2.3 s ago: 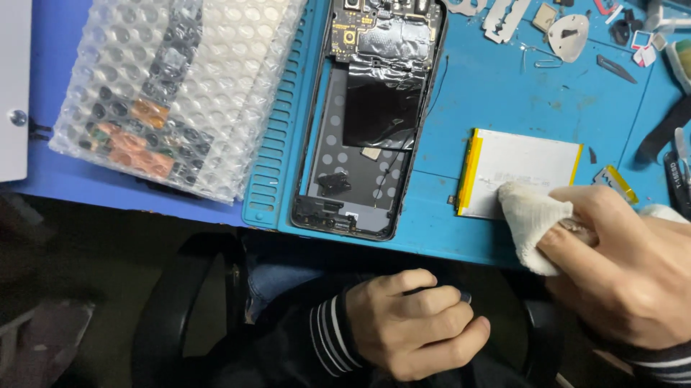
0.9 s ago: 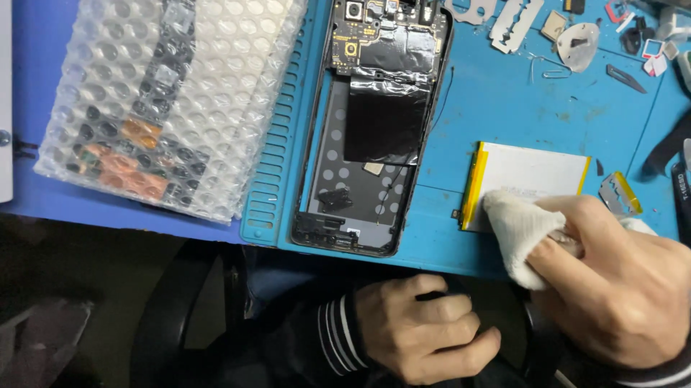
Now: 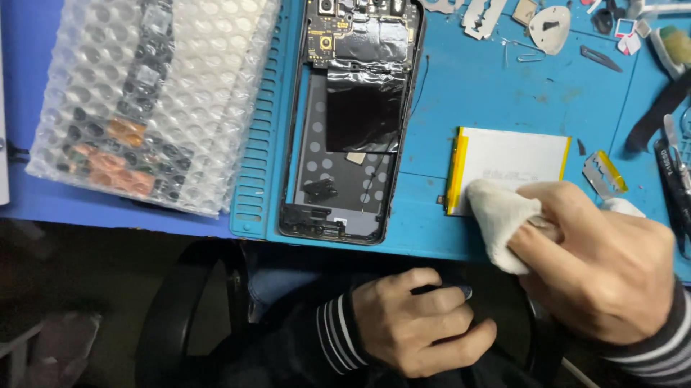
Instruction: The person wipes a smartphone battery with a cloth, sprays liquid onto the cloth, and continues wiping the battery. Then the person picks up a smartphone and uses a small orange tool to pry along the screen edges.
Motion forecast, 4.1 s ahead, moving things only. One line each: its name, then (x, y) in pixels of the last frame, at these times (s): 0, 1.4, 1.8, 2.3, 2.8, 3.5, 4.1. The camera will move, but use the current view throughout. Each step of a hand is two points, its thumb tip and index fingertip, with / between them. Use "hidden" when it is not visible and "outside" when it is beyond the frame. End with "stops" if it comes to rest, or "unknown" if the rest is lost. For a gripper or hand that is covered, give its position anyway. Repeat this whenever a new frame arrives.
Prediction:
silver phone battery with yellow edges: (507, 175) (507, 175) (507, 175) (507, 175) (518, 179) (526, 177) (531, 174)
white cleaning cloth: (501, 220) (489, 249) (527, 251) (646, 247) (564, 184) (577, 168) (515, 154)
left hand: (478, 326)/(493, 321) (491, 345)/(505, 339) (480, 355)/(493, 352) (525, 288)/(545, 271) (533, 261)/(554, 229) (529, 253)/(551, 213) (516, 247)/(537, 218)
right hand: (521, 240)/(509, 207) (528, 265)/(521, 254) (547, 262)/(537, 246) (633, 275)/(636, 239) (582, 227)/(580, 211) (604, 221)/(586, 189) (565, 191)/(548, 174)

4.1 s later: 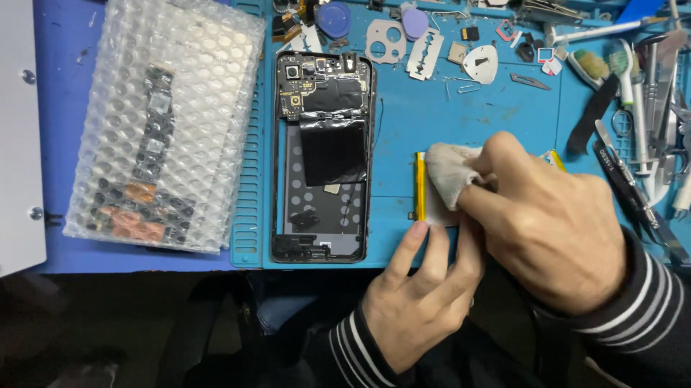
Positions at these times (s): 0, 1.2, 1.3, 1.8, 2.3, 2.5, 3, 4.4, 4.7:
white cleaning cloth: (451, 172) outside outside (281, 314) (201, 324) outside outside (200, 330) (200, 333)
left hand: (464, 255)/(475, 227) (345, 374)/outside (325, 376)/(311, 385) (292, 344)/(280, 332) (198, 313)/(197, 301) outside/(50, 385) outside (161, 344)/(193, 286) (159, 364)/(194, 295)
right hand: (498, 199)/(482, 186) outside outside unknown

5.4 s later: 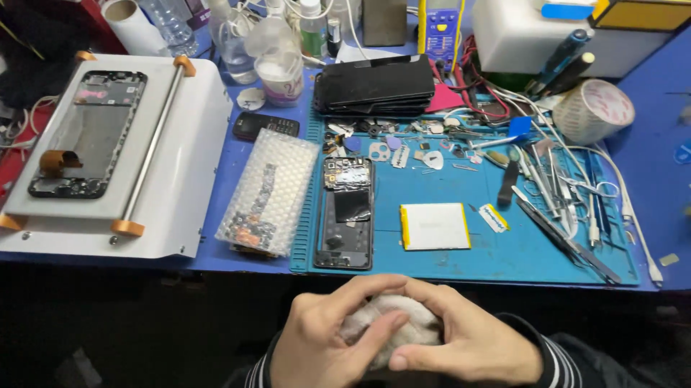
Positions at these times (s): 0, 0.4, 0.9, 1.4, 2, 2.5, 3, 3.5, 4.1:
silver phone battery with yellow edges: (435, 226) (435, 226) (435, 226) (435, 226) (435, 226) (429, 245) (431, 253) stops
white cleaning cloth: (393, 327) (443, 351) (428, 365) (451, 337) (505, 320) (460, 247) (468, 253) (463, 251) (442, 243)
left hand: (392, 326)/(399, 287) (445, 298)/(436, 262) (449, 306)/(436, 270) (442, 316)/(435, 302) (477, 347)/(480, 333) (451, 298)/(450, 264) (445, 286)/(450, 265) (445, 287)/(451, 269) (445, 290)/(450, 271)
right hand: (392, 365)/(369, 318) (461, 327)/(432, 320) (458, 345)/(423, 342) (483, 315)/(449, 295) (475, 328)/(488, 313) (487, 265)/(459, 251) (504, 280)/(470, 259) (491, 281)/(460, 255) (471, 272)/(444, 247)

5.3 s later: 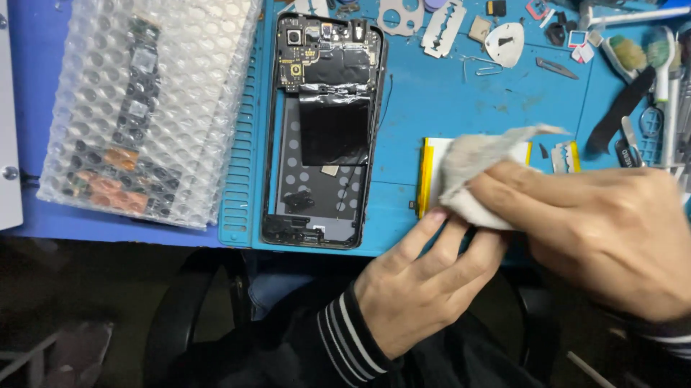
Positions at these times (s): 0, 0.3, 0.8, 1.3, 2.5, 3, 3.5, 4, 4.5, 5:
silver phone battery with yellow edges: (473, 180) (473, 181) (478, 182) (486, 186) (478, 173) (478, 175) (478, 175) (478, 175) (487, 180) (494, 180)
white cleaning cloth: (480, 172) (487, 175) (468, 170) (502, 167) (463, 177) (460, 203) (454, 211) (451, 214) (468, 211) (461, 229)
left hand: (479, 253)/(499, 225) (484, 254)/(505, 225) (483, 254)/(506, 224) (490, 261)/(512, 229) (490, 278)/(516, 244) (389, 292)/(393, 296) (366, 244)/(365, 251) (353, 245)/(359, 256) (405, 233)/(446, 192) (416, 253)/(453, 191)
right hand: (542, 227)/(481, 171) (547, 232)/(485, 173) (522, 204)/(475, 160) (544, 223)/(492, 153) (544, 222)/(479, 173) (524, 231)/(466, 202) (509, 252)/(451, 210) (503, 260)/(453, 213) (509, 257)/(458, 217) (507, 271)/(456, 236)

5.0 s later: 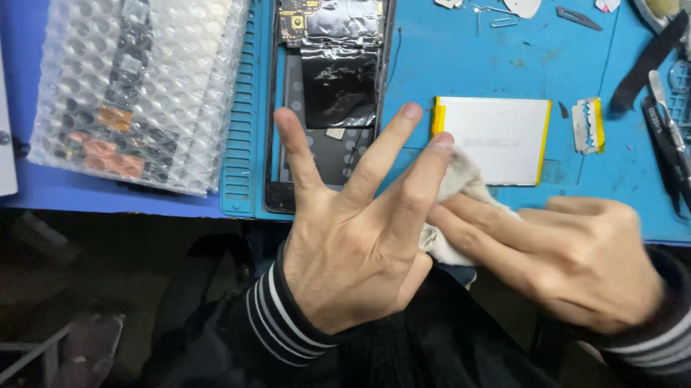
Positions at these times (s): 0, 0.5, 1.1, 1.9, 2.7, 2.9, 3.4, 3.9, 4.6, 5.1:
silver phone battery with yellow edges: (490, 140) (491, 145) (490, 147) (502, 144) (512, 147) (509, 148) (505, 142) (500, 144) (517, 144) (517, 144)
white cleaning cloth: (459, 197) (460, 202) (467, 204) (485, 192) (571, 146) (558, 166) (534, 155) (514, 125) (485, 117) (531, 252)
left hand: (410, 215)/(443, 145) (422, 211)/(442, 141) (422, 192)/(443, 139) (420, 200)/(460, 135) (420, 200)/(472, 129) (420, 202)/(471, 130) (430, 203)/(465, 137) (502, 232)/(467, 133) (382, 228)/(362, 213) (433, 213)/(437, 154)
right hand: (507, 238)/(454, 203) (515, 244)/(454, 202) (524, 248)/(462, 205) (549, 242)/(482, 191) (567, 217)/(528, 166) (565, 217)/(526, 170) (584, 206)/(536, 142) (556, 186)/(505, 123) (535, 195)/(476, 138) (602, 313)/(546, 243)

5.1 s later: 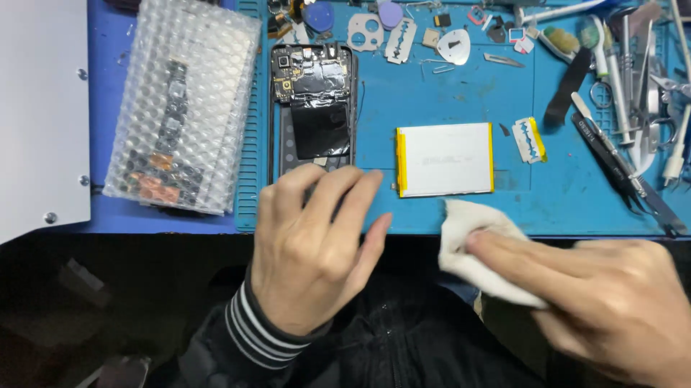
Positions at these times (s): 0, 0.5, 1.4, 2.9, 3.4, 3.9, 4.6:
silver phone battery with yellow edges: (445, 160) (451, 176) (284, 162) (271, 131) stops
white cleaning cloth: (480, 248) (582, 230) (536, 196) hidden hidden outside outside
left hand: (386, 215)/(379, 169) (455, 202)/(434, 134) (289, 124)/(300, 109) (278, 336)/(290, 318) outside unknown
right hand: (553, 299)/(489, 238) (566, 242)/(577, 215) (537, 216)/(539, 189) unknown

